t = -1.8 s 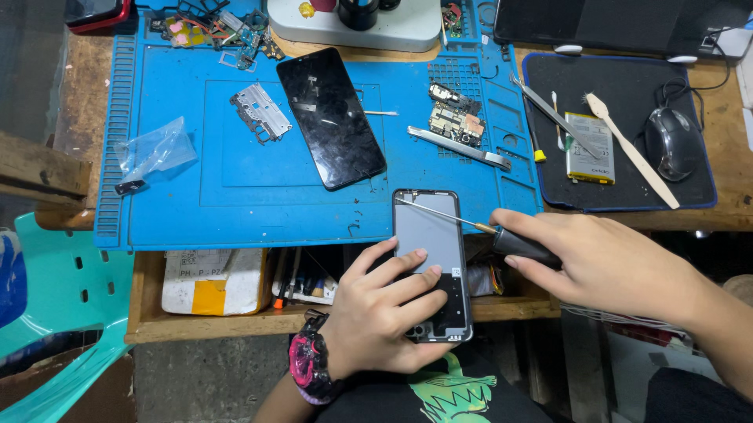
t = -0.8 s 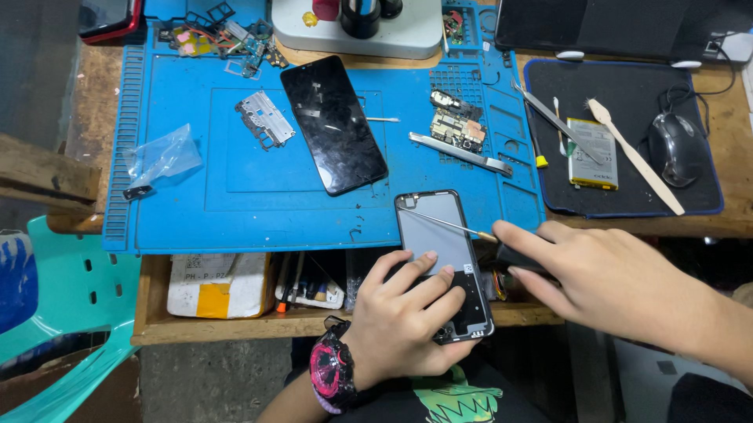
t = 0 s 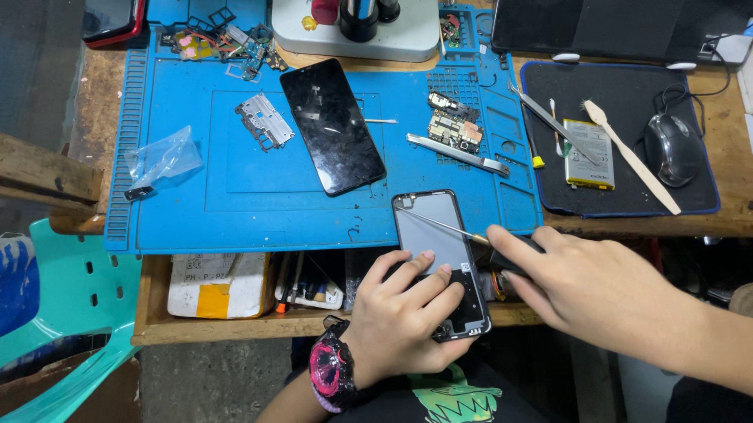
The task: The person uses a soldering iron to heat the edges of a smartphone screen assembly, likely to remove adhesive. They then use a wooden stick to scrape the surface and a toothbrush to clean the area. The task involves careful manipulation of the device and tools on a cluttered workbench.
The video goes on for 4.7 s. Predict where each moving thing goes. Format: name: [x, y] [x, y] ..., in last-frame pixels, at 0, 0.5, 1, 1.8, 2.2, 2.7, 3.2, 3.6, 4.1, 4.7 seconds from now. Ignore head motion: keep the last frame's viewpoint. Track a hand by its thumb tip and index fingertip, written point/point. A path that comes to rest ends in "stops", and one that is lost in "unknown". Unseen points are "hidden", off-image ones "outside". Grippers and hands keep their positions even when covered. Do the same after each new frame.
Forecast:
black electric pen tool with thin metal tip: [511, 256] [511, 249] [514, 247] [517, 255] [564, 292] [556, 301] [531, 280] [527, 268] [525, 281] [516, 260]
smartphone frame with gray inner panel: [440, 266] [441, 265] [438, 264] [441, 270] [479, 300] [466, 299] [437, 283] [430, 278] [430, 273] [429, 269]
left hand: [468, 329]/[456, 290] [468, 332]/[452, 290] [466, 328]/[452, 288] [467, 336]/[454, 299] [492, 369]/[487, 328] [461, 370]/[477, 328] [440, 359]/[450, 314] [425, 356]/[440, 311] [430, 349]/[443, 305] [433, 346]/[443, 300]
right hand: [512, 282]/[493, 227] [514, 274]/[497, 216] [520, 272]/[504, 217] [517, 279]/[502, 226] [561, 317]/[549, 266] [546, 318]/[529, 264] [519, 294]/[499, 243] [508, 285]/[495, 232] [506, 296]/[491, 241] [501, 278]/[493, 221]

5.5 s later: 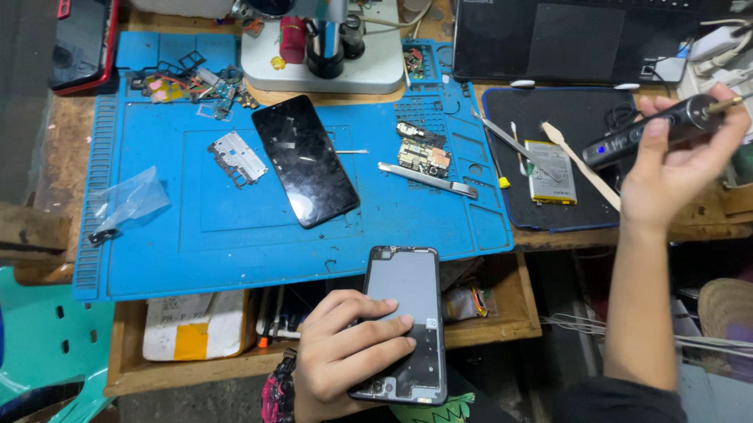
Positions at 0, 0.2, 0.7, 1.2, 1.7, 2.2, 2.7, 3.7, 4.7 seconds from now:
black electric pen tool with thin metal tip: [676, 125] [683, 107] [655, 87] stops
smartphone frame with gray inner panel: [401, 322] [411, 322] [420, 318] [418, 321] [419, 323] [421, 321] [416, 329] stops
cream-colored toothbrush: [586, 170] [586, 170] [586, 170] [587, 168] [583, 167] [572, 187] [431, 240] [431, 245] [446, 225]
left hand: [406, 383]/[405, 337] [411, 367]/[413, 336] [426, 354]/[422, 332] [428, 351]/[418, 335] [428, 349]/[418, 337] [427, 348]/[418, 342] [425, 353]/[411, 348] [422, 349]/[410, 344] [421, 354]/[414, 349]
right hand: [651, 134]/[710, 99] [668, 103]/[722, 86] [629, 99]/[678, 63] [589, 165]/[595, 152] [585, 189]/[591, 176] [561, 198]/[568, 193] [438, 249]/[432, 238] [449, 258]/[444, 245] [455, 251]/[447, 219]

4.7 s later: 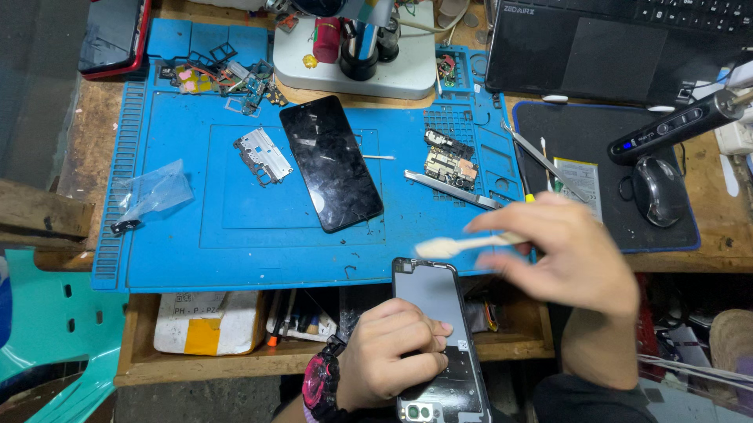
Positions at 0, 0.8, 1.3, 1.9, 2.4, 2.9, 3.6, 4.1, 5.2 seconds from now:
cream-colored toothbrush: [486, 241] [416, 267] [420, 272] [432, 257] [415, 262] [427, 258] [425, 267] [423, 264] [428, 260]
left hand: [443, 367]/[436, 362] [442, 360]/[437, 355] [442, 361]/[435, 357] [444, 360]/[438, 356] [443, 359]/[438, 357] [443, 357]/[438, 355] [447, 358]/[442, 358] [452, 356]/[448, 357] [453, 354]/[447, 355]
right hand: [484, 264]/[477, 232] [428, 270]/[412, 261] [428, 273]/[403, 261] [424, 260]/[409, 254] [416, 264]/[408, 259] [418, 263]/[406, 257] [428, 270]/[406, 261] stops

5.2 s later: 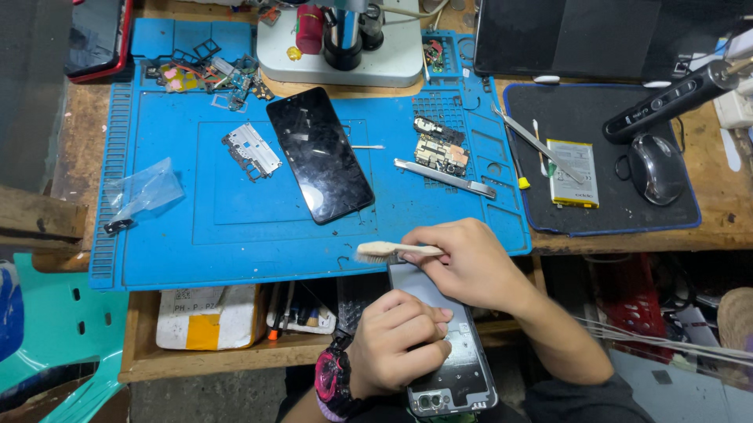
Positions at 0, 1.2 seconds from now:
cream-colored toothbrush: [424, 250] [410, 259]

